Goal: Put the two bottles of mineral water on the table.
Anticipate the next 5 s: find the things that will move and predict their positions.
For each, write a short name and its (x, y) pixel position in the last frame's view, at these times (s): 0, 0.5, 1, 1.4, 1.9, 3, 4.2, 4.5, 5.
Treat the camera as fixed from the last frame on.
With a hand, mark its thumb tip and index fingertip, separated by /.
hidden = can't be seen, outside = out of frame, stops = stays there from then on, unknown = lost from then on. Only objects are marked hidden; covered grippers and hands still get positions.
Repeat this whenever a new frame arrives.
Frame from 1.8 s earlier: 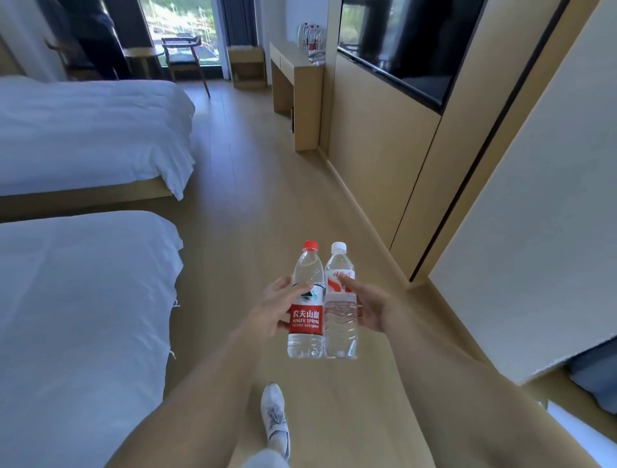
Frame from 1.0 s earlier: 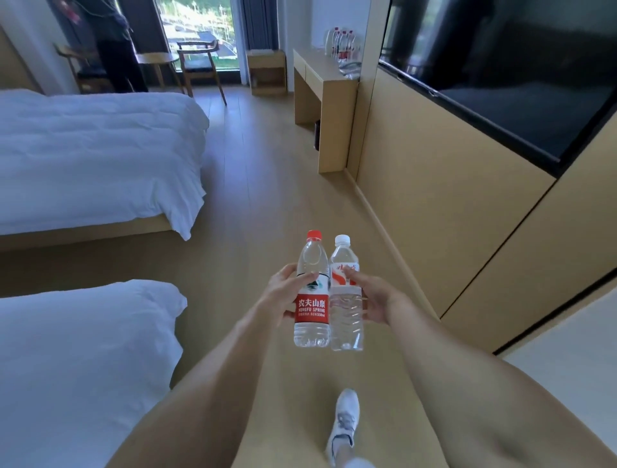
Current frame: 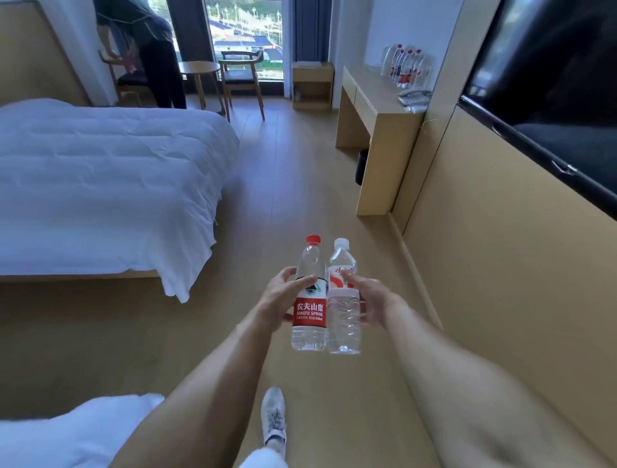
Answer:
red-capped water bottle with red label: (310, 295) (300, 205) (298, 168) (299, 134) (304, 110) (335, 71) (391, 65) stops
white-capped water bottle with red and white label: (343, 299) (325, 210) (317, 169) (316, 134) (318, 112) (344, 73) (394, 69) (396, 70) (398, 75)
left hand: (318, 279)/(307, 272) (307, 191)/(301, 190) (303, 152)/(297, 156) (303, 118)/(296, 123) (308, 99)/(304, 102) (338, 64)/(336, 66) (391, 66)/(397, 66) (391, 70)/(399, 66) (389, 73)/(399, 69)
right hand: (336, 271)/(335, 288) (320, 185)/(320, 205) (314, 150)/(313, 165) (311, 117)/(311, 131) (315, 97)/(316, 109) (343, 60)/(344, 73) (395, 63)/(402, 69) (393, 67)/(401, 71) (393, 73)/(404, 76)

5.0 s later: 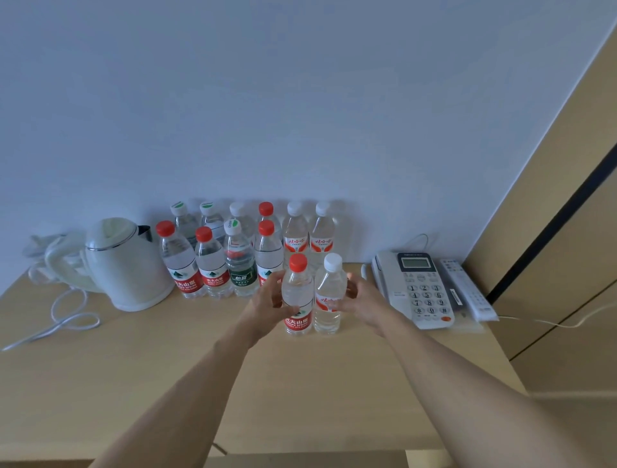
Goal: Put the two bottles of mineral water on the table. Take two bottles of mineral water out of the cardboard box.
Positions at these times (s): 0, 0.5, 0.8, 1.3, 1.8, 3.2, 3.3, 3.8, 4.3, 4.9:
red-capped water bottle with red label: (298, 296) (300, 297) (300, 290) (297, 260) (298, 255) (300, 257) stops
white-capped water bottle with red and white label: (330, 295) (330, 296) (331, 296) (330, 294) (329, 265) (326, 256) stops
left hand: (296, 314)/(292, 280) (305, 271)/(303, 251) (301, 262)/(297, 250) (301, 233)/(299, 221) (300, 229)/(298, 217) (302, 232)/(296, 220) (302, 233)/(296, 217) (287, 184)/(282, 172) (364, 172)/(361, 154) (564, 267)/(567, 248)
right hand: (325, 307)/(335, 280) (323, 295)/(327, 266) (323, 295)/(327, 266) (326, 288)/(332, 267) (327, 256)/(334, 238) (324, 249)/(332, 233) (325, 248)/(333, 233) (344, 205)/(343, 194) (410, 182)/(421, 176) outside

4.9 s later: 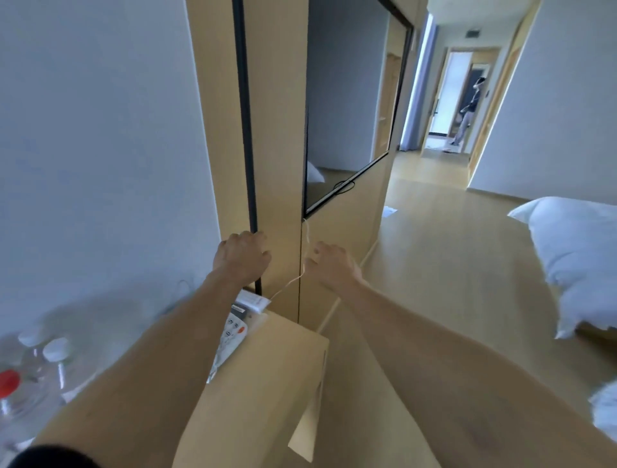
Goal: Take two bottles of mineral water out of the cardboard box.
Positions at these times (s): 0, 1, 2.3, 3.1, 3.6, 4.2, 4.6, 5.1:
left hand: (267, 248)/(263, 236) (532, 268)/(518, 254) (511, 226)/(504, 222) (526, 210)/(518, 208) (516, 199)/(509, 197) (498, 183)/(494, 183) (495, 177)/(490, 176) (498, 168)/(494, 168)
right hand: (308, 257)/(314, 252) (581, 288)/(587, 284) (531, 233)/(539, 236) (541, 213)/(546, 216) (532, 201)/(538, 203) (508, 184)/(513, 187) (503, 179)/(507, 182) (505, 171)/(509, 173)

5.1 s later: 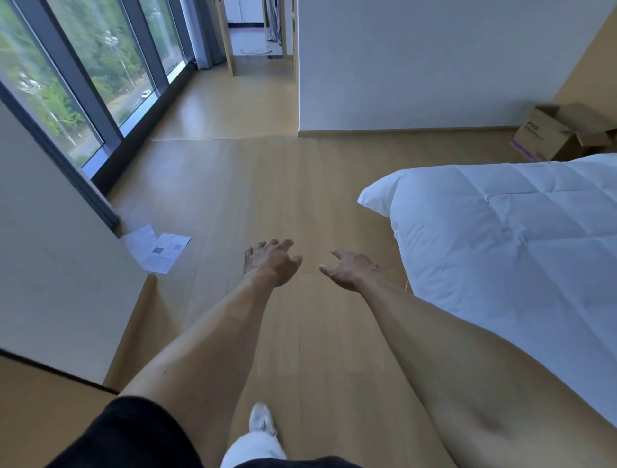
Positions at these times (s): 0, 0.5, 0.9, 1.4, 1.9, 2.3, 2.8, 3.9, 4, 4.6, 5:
left hand: (299, 255)/(290, 241) (289, 178)/(286, 173) (291, 152)/(290, 149) (306, 114)/(303, 112) (328, 100)/(326, 98) (345, 81)/(346, 79) (371, 75)/(374, 74) (444, 64)/(448, 65) (451, 61)/(455, 62) (471, 57)/(475, 58) (497, 53)/(499, 53)
right hand: (320, 264)/(334, 250) (309, 184)/(323, 180) (310, 156)/(322, 153) (323, 122)/(332, 122) (337, 107)/(345, 109) (352, 86)/(362, 84) (373, 81)/(385, 80) (446, 71)/(459, 73) (451, 69)/(463, 71) (473, 61)/(484, 63) (498, 59)/(508, 60)

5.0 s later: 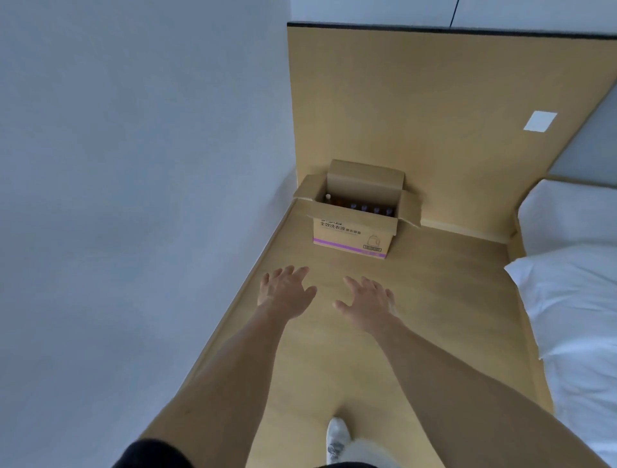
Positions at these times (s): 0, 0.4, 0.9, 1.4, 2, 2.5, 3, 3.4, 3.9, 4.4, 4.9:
blue-capped Ganten water bottle: (353, 208) (353, 208) (353, 208) (353, 208) (353, 208) (353, 208) (353, 208) (352, 216) (350, 218) (346, 202) (360, 167)
blue-capped Ganten water bottle: (364, 209) (364, 209) (364, 209) (364, 209) (364, 209) (364, 209) (364, 209) (363, 217) (362, 218) (357, 205) (373, 170)
left hand: (313, 285)/(306, 267) (335, 227)/(328, 216) (340, 170)/(340, 169) (346, 156)/(345, 153) (357, 148)/(354, 148) (356, 180)/(354, 178) (349, 213)/(347, 207) (352, 220)/(348, 213) (353, 221)/(348, 216) (350, 202)/(348, 202) (365, 161)/(363, 167)
right hand: (335, 300)/(347, 276) (348, 242)/(359, 228) (358, 180)/(369, 175) (359, 162)/(370, 160) (366, 152)/(373, 154) (365, 183)/(372, 186) (359, 214)/(367, 212) (358, 221)/(369, 217) (357, 220)/(364, 219) (356, 206)/(357, 208) (374, 166)/(371, 173)

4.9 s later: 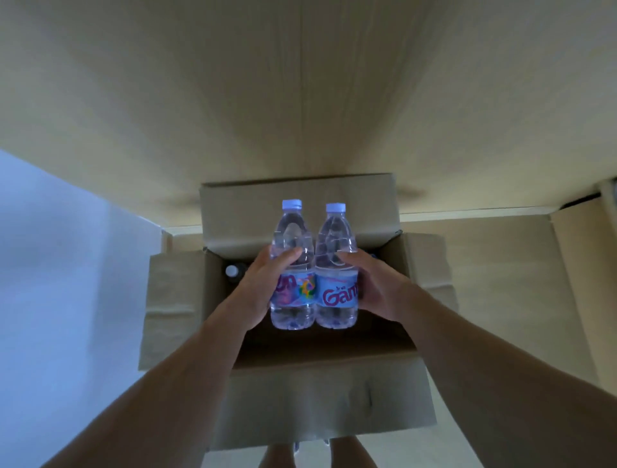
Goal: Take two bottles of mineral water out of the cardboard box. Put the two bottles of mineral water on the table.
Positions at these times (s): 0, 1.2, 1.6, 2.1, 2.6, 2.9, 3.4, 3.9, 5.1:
blue-capped Ganten water bottle: (292, 268) outside hidden hidden hidden hidden hidden hidden hidden
blue-capped Ganten water bottle: (336, 269) outside hidden hidden hidden hidden hidden hidden hidden

